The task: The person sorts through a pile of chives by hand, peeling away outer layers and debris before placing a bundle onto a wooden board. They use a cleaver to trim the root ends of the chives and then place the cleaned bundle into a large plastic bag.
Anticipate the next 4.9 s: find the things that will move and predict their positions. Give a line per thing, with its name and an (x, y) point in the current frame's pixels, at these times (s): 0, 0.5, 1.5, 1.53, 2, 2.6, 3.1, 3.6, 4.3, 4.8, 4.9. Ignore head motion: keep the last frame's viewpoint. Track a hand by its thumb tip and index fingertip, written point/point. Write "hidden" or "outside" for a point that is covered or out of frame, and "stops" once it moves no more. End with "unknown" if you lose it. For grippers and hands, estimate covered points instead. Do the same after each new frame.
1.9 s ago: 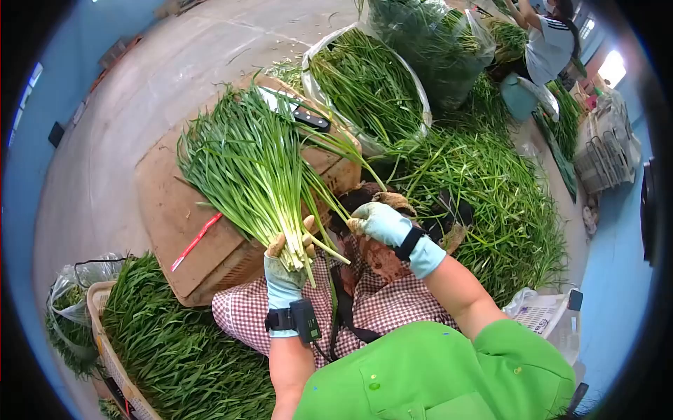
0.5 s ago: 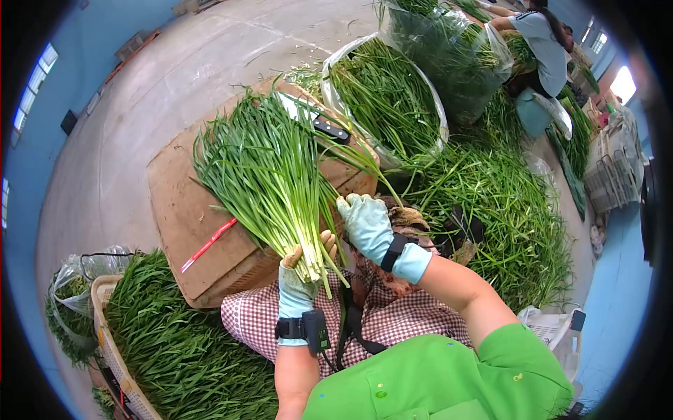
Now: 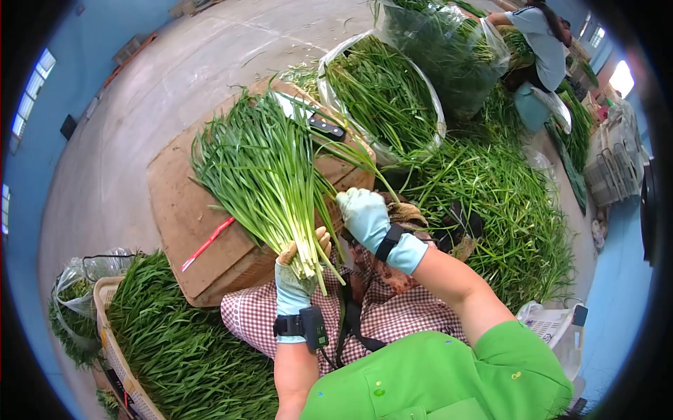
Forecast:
bunch of trimmed chives: (266, 181) (269, 180) (276, 184) (275, 185) (274, 190) (265, 182) (206, 88) (224, 173) (290, 196) (303, 196) (303, 195)
left hand: (288, 243)/(310, 228) (291, 243)/(312, 230) (308, 246)/(314, 236) (308, 246)/(315, 236) (296, 295)/(307, 297) (302, 217)/(306, 210) (266, 166)/(252, 145) (246, 177)/(240, 156) (300, 249)/(319, 241) (322, 260)/(338, 247) (321, 260)/(338, 248)
right hand: (346, 204)/(346, 201) (479, 189)/(497, 169) (327, 207)/(318, 218) (327, 207)/(318, 217) (327, 197)/(318, 208) (297, 201)/(293, 203) (252, 147)/(248, 117) (254, 166)/(242, 136) (320, 227)/(314, 227) (384, 231)/(359, 240) (390, 237)/(367, 244)

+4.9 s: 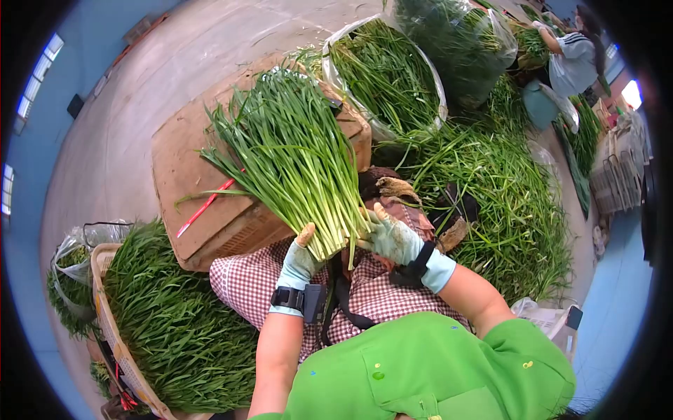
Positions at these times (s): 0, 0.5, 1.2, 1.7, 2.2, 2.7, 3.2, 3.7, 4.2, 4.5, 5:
bunch of trimmed chives: (296, 160) (294, 163) (278, 165) (283, 174) (282, 171) (280, 172) (287, 163) (292, 155) (284, 151) (284, 148) (302, 118)
single chive stalk: (351, 239) (360, 236) (286, 84) hidden hidden hidden hidden hidden hidden hidden hidden
left hand: (308, 224)/(327, 215) (308, 224)/(328, 213) (300, 227)/(323, 210) (297, 226)/(320, 209) (291, 222)/(316, 207) (282, 227)/(310, 210) (323, 228)/(308, 214) (314, 228)/(323, 220) (309, 228)/(324, 221) (331, 227)/(336, 230) (331, 221)/(325, 208)
right hand: (379, 206)/(356, 212) (365, 284)/(365, 297) (297, 158)/(293, 187) (366, 248)/(378, 246) (352, 217)/(355, 231) (304, 205)/(322, 220) (366, 179)/(364, 170) (330, 175)/(330, 177) (319, 164)/(324, 172) (323, 165)/(318, 166) (353, 153)/(317, 158)

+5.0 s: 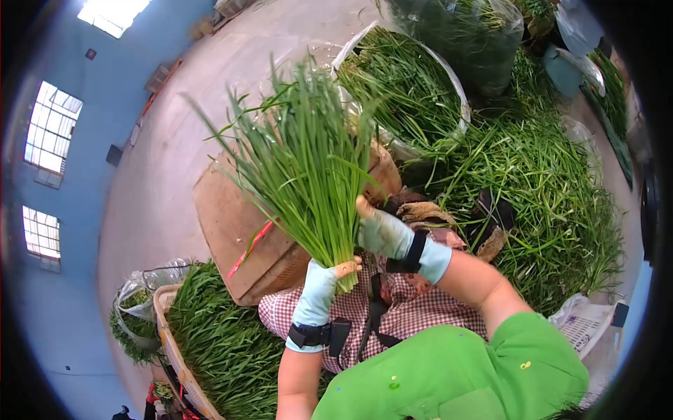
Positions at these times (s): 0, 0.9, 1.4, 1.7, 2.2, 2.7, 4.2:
bunch of trimmed chives: (308, 173) (461, 142) (480, 170) (433, 210) (414, 211) (417, 213) (413, 195)
left hand: (351, 265)/(348, 249) (447, 254)/(434, 237) (445, 275)/(436, 262) (395, 305)/(391, 291) (376, 310)/(377, 298) (372, 312)/(378, 304) (382, 277)/(392, 274)
right hand: (358, 203)/(330, 208) (500, 133)/(496, 131) (547, 183)/(541, 143) (531, 168)/(540, 160) (461, 161)/(465, 157) (515, 136)/(511, 118) (415, 273)/(401, 262)

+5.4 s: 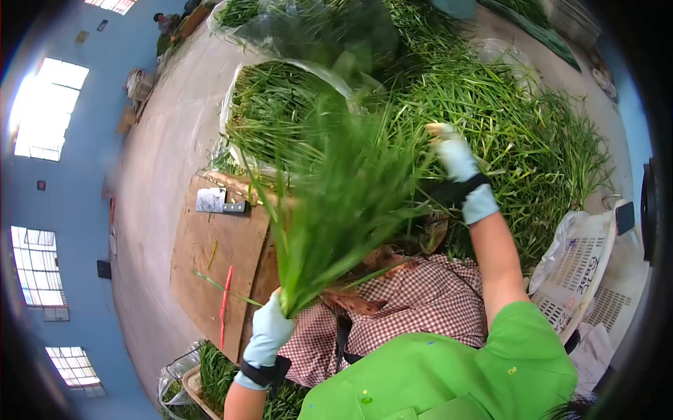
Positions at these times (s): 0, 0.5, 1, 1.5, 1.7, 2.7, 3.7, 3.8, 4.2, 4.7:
bunch of trimmed chives: (334, 210) (371, 224) (341, 251) (322, 267) (331, 260) (319, 279) (116, 271) (105, 293) (168, 313) (203, 300)
left hand: (297, 316)/(289, 293) (298, 314)/(289, 290) (301, 338)/(285, 322) (299, 348)/(284, 332) (324, 353)/(307, 338) (319, 334)/(311, 303) (153, 301)/(147, 285) (127, 313)/(123, 298) (156, 318)/(164, 311) (189, 306)/(199, 314)
right hand: (432, 145)/(429, 129) (322, 299)/(291, 274) (485, 145)/(481, 145) (303, 325)/(300, 320) (330, 307)/(332, 292) (320, 311)/(315, 295) (147, 298)/(141, 283) (123, 311)/(118, 298) (161, 314)/(164, 314) (183, 295)/(180, 284)

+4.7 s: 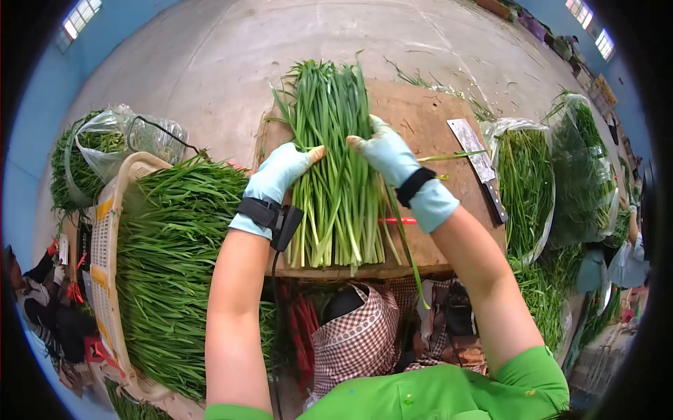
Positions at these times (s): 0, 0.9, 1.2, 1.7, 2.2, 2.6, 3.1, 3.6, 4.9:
red tie strip: (389, 220) (387, 223) (392, 221) (391, 214) (396, 191) (407, 192) stops
left hand: (325, 148)/(296, 157) (271, 223)/(273, 202) (278, 223)/(274, 216) (271, 211)/(267, 209) (262, 195)/(264, 188) (356, 182)/(361, 144) (353, 191)/(358, 161) (351, 189)/(363, 153) (347, 224)/(364, 180)
right hand: (351, 137)/(359, 122) (506, 252)/(511, 237) (478, 255)/(491, 224) (421, 215)/(422, 214) (421, 188)/(421, 179) (360, 207)/(375, 216) (369, 275)/(374, 285) (585, 314)/(575, 316) (365, 302)/(364, 294)

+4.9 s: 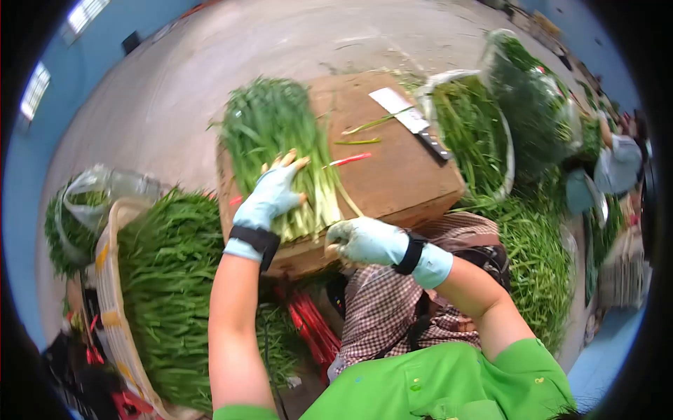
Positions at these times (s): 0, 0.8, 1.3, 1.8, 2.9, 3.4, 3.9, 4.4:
bunch of untrimmed chives: hidden hidden hidden hidden (449, 127) (441, 125) (460, 126) (472, 119)
handful of chive scraps: hidden (518, 232) (495, 225) (550, 232) hidden hidden hidden hidden
left hand: (301, 198)/(305, 160) (447, 180)/(464, 157) (440, 180)/(445, 162) (441, 179)/(443, 162) (440, 182)/(442, 161) (440, 180)/(441, 160) (440, 183)/(442, 161) (491, 131)/(461, 95)
right hand: (329, 252)/(330, 250) (521, 267)/(528, 255) (482, 232)/(485, 232) (544, 246)/(549, 237) (439, 130)/(456, 120) (446, 131)/(452, 123) (459, 136)/(465, 128) (476, 144)/(488, 128)

